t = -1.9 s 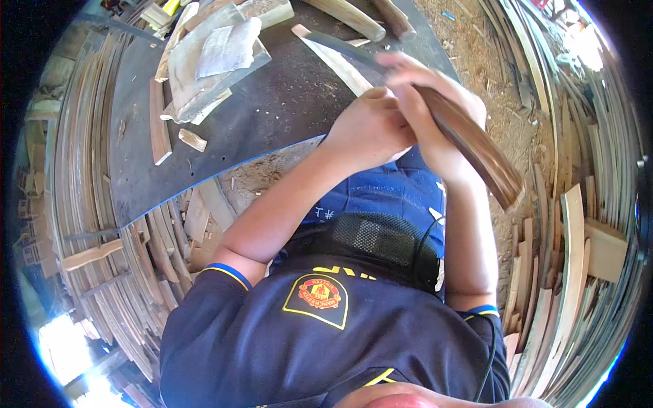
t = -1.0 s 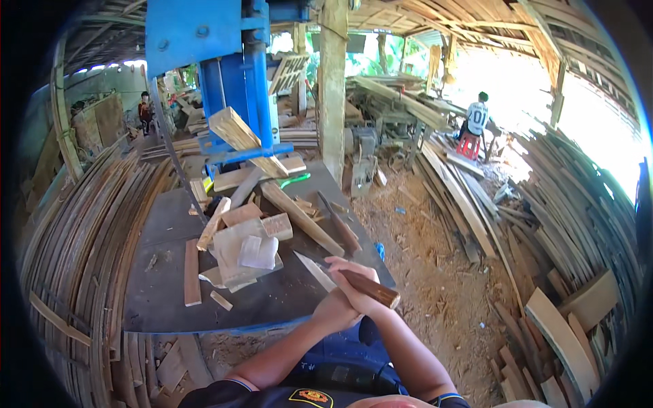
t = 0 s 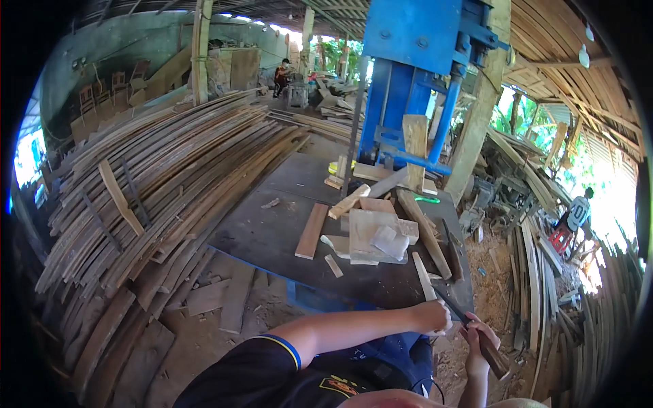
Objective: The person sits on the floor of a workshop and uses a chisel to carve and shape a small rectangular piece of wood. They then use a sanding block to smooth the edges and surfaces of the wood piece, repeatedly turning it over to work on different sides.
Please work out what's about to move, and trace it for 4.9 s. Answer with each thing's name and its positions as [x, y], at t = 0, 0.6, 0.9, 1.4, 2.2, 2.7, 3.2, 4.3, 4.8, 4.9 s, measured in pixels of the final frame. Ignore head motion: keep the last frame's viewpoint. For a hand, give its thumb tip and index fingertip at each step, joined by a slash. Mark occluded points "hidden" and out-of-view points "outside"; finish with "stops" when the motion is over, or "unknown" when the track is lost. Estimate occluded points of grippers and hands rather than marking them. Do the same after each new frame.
wooden-handled chisel: [470, 324] [476, 345] [472, 336] [477, 324] [474, 321] [477, 331] [471, 341] [464, 340] [468, 328] [471, 327]
right hand: [471, 329]/[470, 327] [480, 352]/[474, 351] [479, 342]/[470, 340] [502, 372]/[492, 358] [496, 351]/[484, 357] [509, 366]/[499, 372] [496, 379]/[489, 382] [481, 387]/[473, 374] [485, 365]/[479, 366] [491, 363]/[482, 364]

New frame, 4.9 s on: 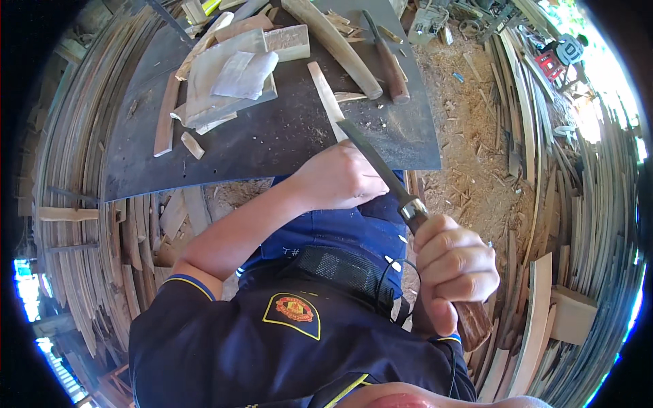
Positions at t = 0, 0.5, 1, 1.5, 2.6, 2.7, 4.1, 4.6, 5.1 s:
wooden-handled chisel: [413, 212] [404, 233] [393, 226] [396, 223] [408, 216] [409, 211] [404, 212] [400, 231] [384, 213]
left hand: [377, 195]/[383, 191] [378, 194]/[378, 193] [374, 195]/[377, 193] [378, 195]/[379, 192] [365, 183]/[372, 168] [361, 179]/[370, 163] [350, 169]/[362, 153] [354, 173]/[363, 154] [357, 172]/[364, 154]
right hand: [440, 321]/[437, 292] [417, 349]/[416, 315] [409, 350]/[406, 309] [407, 347]/[406, 302] [425, 303]/[427, 280] [425, 300]/[427, 278] [414, 295]/[416, 288] [406, 309]/[412, 298] [385, 291]/[394, 288]

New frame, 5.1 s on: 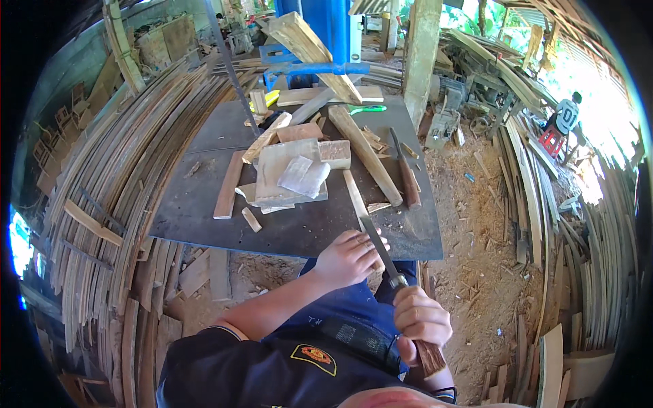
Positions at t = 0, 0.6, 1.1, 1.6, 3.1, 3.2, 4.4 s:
wooden-handled chisel: [399, 284] [390, 270] [405, 292] [400, 288] [389, 258] [390, 248] [388, 244]
right hand: [397, 338]/[404, 338] [382, 317]/[393, 321] [397, 344]/[406, 348] [396, 344]/[405, 345] [387, 307]/[398, 312] [387, 299]/[400, 299] [390, 293]/[400, 298]

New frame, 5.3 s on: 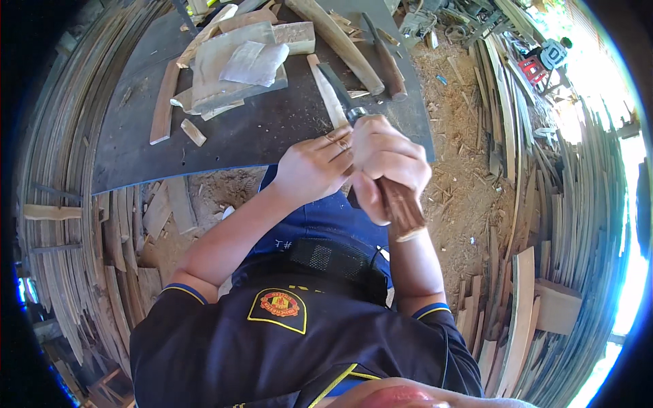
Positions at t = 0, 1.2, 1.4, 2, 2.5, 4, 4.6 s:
wooden-handled chisel: [359, 120] [359, 142] [348, 118] [368, 135] [361, 128] [335, 120] [337, 122]
narrow pale wood piece: [334, 109] [333, 113] [330, 108] [338, 116] [336, 116] [315, 120] [319, 123]
left hand: [346, 169]/[352, 148] [347, 167]/[354, 149] [346, 167]/[354, 148] [353, 173]/[361, 154] [348, 173]/[356, 154] [246, 355]/[275, 338] [195, 378]/[253, 381]
right hand: [361, 173]/[372, 182] [370, 205]/[386, 204] [359, 173]/[374, 176] [381, 203]/[394, 201] [366, 184]/[380, 191] [310, 173]/[325, 179] [310, 175]/[328, 180]

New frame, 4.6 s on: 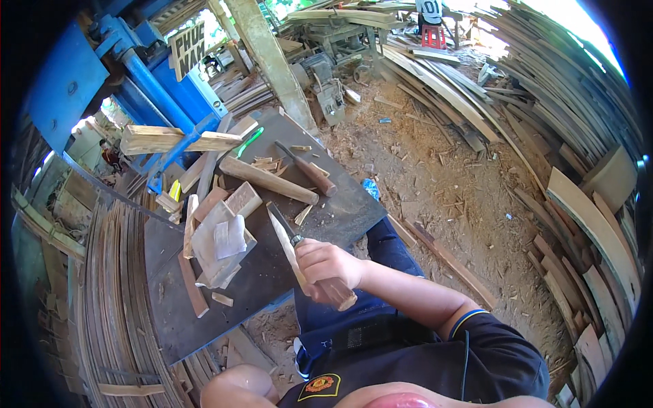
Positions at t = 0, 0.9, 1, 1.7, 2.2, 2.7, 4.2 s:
wooden-handled chisel: [299, 244] [322, 240] [322, 241] [356, 253] [352, 226] [351, 213] [329, 252]
narrow pale wood piece: [289, 252] [292, 253] [291, 252] [303, 246] [307, 262] [290, 247] [282, 233]
left hand: outside [337, 301]/[338, 280] [337, 293]/[337, 273] [352, 265]/[352, 250] [338, 279]/[320, 277] [305, 266]/[287, 261] [302, 255]/[291, 267]
right hand: [307, 288]/[319, 284] [336, 270]/[350, 269] [336, 272]/[349, 272] [401, 251]/[409, 253] [343, 208]/[359, 219] [350, 177]/[352, 200] [328, 239]/[331, 251]

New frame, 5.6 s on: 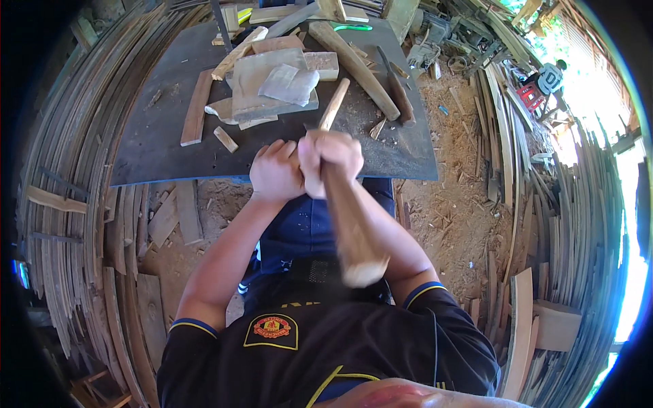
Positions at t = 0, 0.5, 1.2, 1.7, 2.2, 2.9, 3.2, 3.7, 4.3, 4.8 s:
wooden-handled chisel: [329, 163] [319, 188] [327, 172] [329, 152] [334, 133] [334, 146] [349, 135] [369, 116] [349, 124] [353, 125]
narrow pale wood piece: [325, 122] [325, 123] [325, 116] [328, 108] [330, 100] [324, 115] [322, 126] stops
left hand: [305, 162]/[295, 161] [302, 163]/[296, 160] [309, 162]/[295, 162] [305, 160]/[292, 162] [303, 157]/[290, 162] [312, 156]/[294, 162] [316, 156]/[300, 163] [319, 158]/[302, 164] stops
right hand: [297, 153]/[316, 173] [290, 186]/[317, 201] [301, 161]/[322, 184] [302, 136]/[325, 161] [313, 105]/[332, 131] [312, 131]/[327, 152] [334, 125]/[339, 124] [356, 109]/[356, 103] [338, 122]/[338, 114] [344, 122]/[345, 116]

